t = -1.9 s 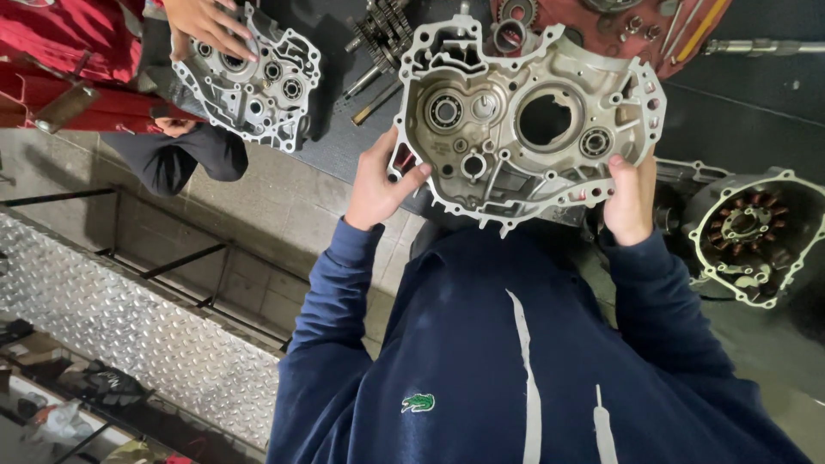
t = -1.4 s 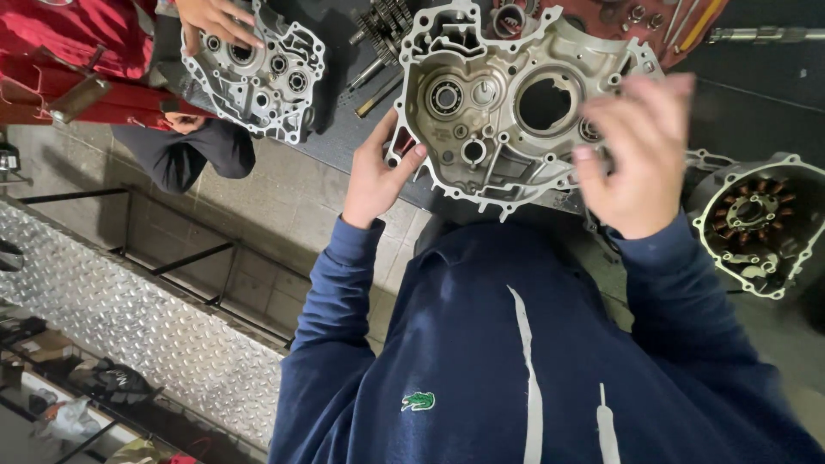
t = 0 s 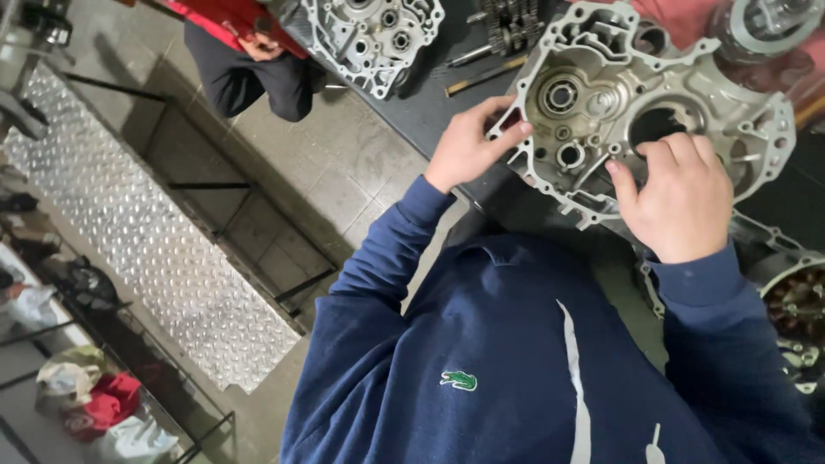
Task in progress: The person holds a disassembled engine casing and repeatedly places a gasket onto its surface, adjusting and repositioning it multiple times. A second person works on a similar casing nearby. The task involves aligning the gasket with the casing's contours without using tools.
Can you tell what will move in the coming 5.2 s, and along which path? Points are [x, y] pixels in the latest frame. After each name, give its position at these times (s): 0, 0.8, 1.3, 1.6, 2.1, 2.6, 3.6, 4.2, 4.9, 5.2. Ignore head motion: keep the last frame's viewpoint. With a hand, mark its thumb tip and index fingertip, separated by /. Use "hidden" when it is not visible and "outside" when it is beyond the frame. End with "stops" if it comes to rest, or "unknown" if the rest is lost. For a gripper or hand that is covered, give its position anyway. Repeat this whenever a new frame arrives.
large silver engine casing half: [641, 125] [647, 132] [646, 139] [645, 139] [645, 144] [649, 145] [651, 139] [645, 144] stops
left hand: [528, 130]/[517, 100] [526, 94]/[523, 91] [539, 53]/[533, 46] [549, 51]/[550, 42] [564, 27]/[570, 20] [578, 11]/[588, 13] [574, 11]/[588, 12] [552, 18]/[571, 17] stops

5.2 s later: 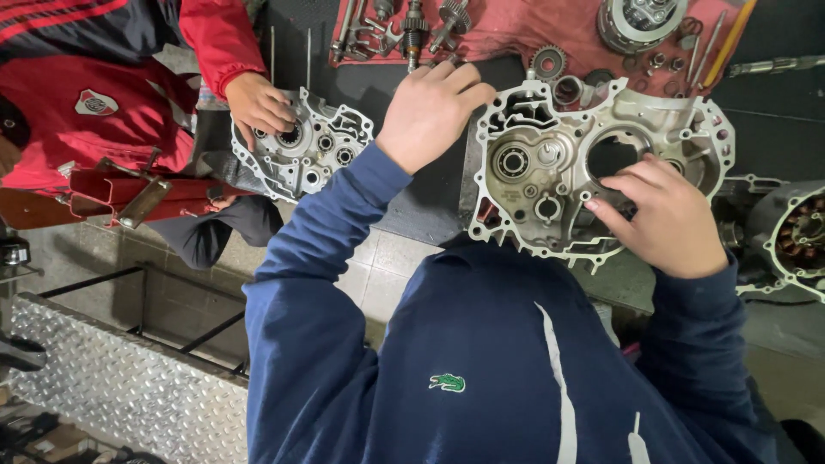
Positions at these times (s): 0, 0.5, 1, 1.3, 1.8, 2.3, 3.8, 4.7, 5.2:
left hand: [472, 104]/[489, 97] [477, 103]/[493, 95] [472, 106]/[488, 99] [477, 102]/[493, 94] [492, 96]/[507, 88] [487, 101]/[502, 90] [488, 104]/[499, 97] [501, 79]/[491, 81] [510, 80]/[499, 77]

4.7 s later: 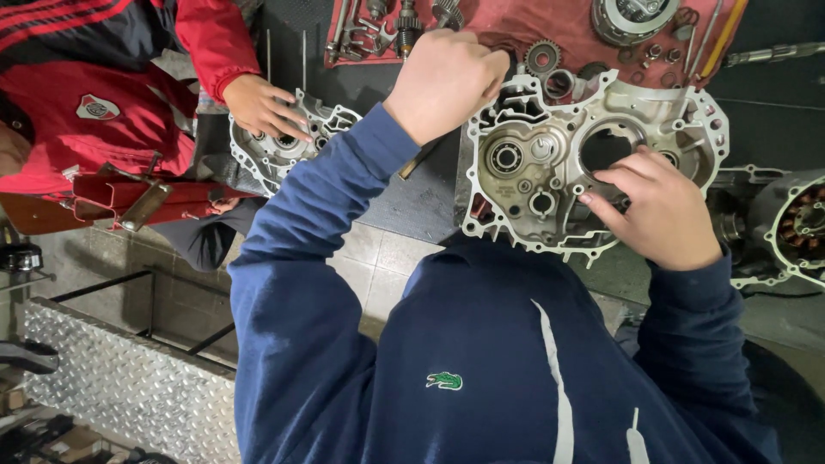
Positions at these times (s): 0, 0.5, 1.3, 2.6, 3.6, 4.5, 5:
left hand: [494, 75]/[484, 77] [503, 75]/[492, 72] [494, 75]/[483, 77] [487, 86]/[473, 87] [497, 81]/[486, 78] [500, 104]/[492, 85] [489, 38]/[477, 60]

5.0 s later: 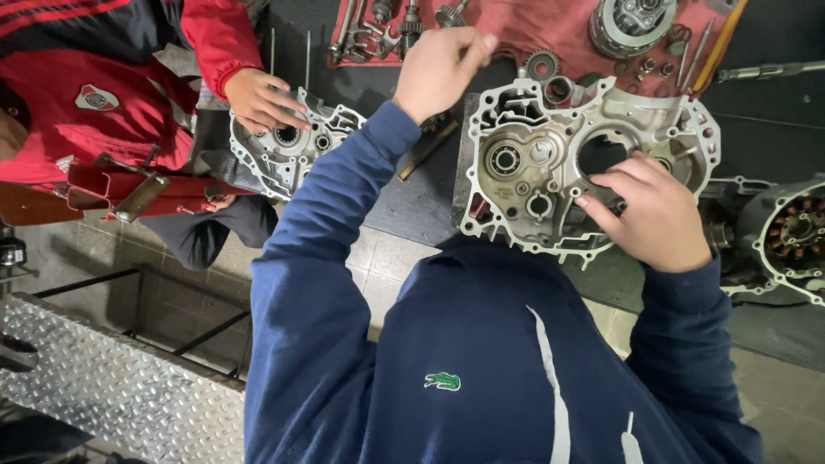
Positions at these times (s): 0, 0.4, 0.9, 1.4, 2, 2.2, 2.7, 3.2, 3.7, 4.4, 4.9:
left hand: [493, 40]/[480, 61] [508, 99]/[501, 86] [510, 71]/[498, 73] [489, 109]/[488, 96] [482, 101]/[483, 92] [486, 95]/[486, 83] [492, 87]/[490, 84] [524, 44]/[505, 53] [530, 87]/[521, 83] [528, 99]/[530, 78] [548, 113]/[542, 96]

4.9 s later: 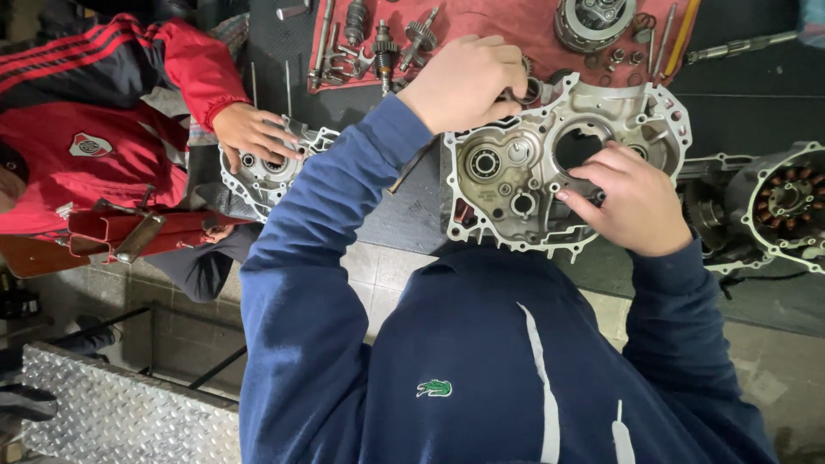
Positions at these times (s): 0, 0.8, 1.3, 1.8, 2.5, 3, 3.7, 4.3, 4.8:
large silver engine casing half: [562, 162] [565, 160] [568, 162] [575, 150] [576, 147] [574, 149] [578, 149] stops
left hand: [517, 111]/[511, 95] [550, 89]/[559, 77] [565, 84]/[563, 81] [564, 63]/[566, 55] [578, 75]/[576, 65] [576, 73]/[575, 64] stops
right hand: [562, 197]/[576, 176] [564, 196]/[578, 177] [564, 198]/[579, 177] [637, 155]/[653, 135] [672, 99]/[674, 96] [673, 80]/[682, 89] [690, 103]/[687, 89] [683, 102]/[694, 95] [691, 121]/[711, 101]

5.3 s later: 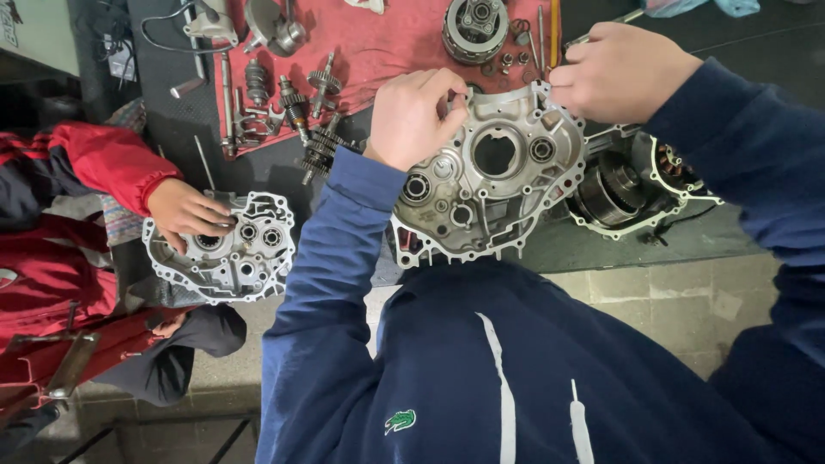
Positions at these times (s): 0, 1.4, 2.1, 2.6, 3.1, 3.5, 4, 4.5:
large silver engine casing half: [485, 166] [459, 183] [457, 167] [460, 166] [462, 164] [460, 164] [455, 168] [455, 168]
left hand: [461, 101]/[458, 94] [458, 116]/[446, 111] [538, 103]/[532, 96] [538, 93]/[542, 92] [548, 86]/[544, 76] [550, 91]/[541, 89] [614, 237]/[617, 225] [515, 234]/[518, 201]
right hand: [577, 101]/[577, 98] [594, 174]/[602, 181] [557, 184]/[564, 135] [561, 186]/[566, 141] [565, 183]/[570, 142] [564, 183]/[569, 142] [584, 149]/[587, 124] [562, 182]/[559, 161]

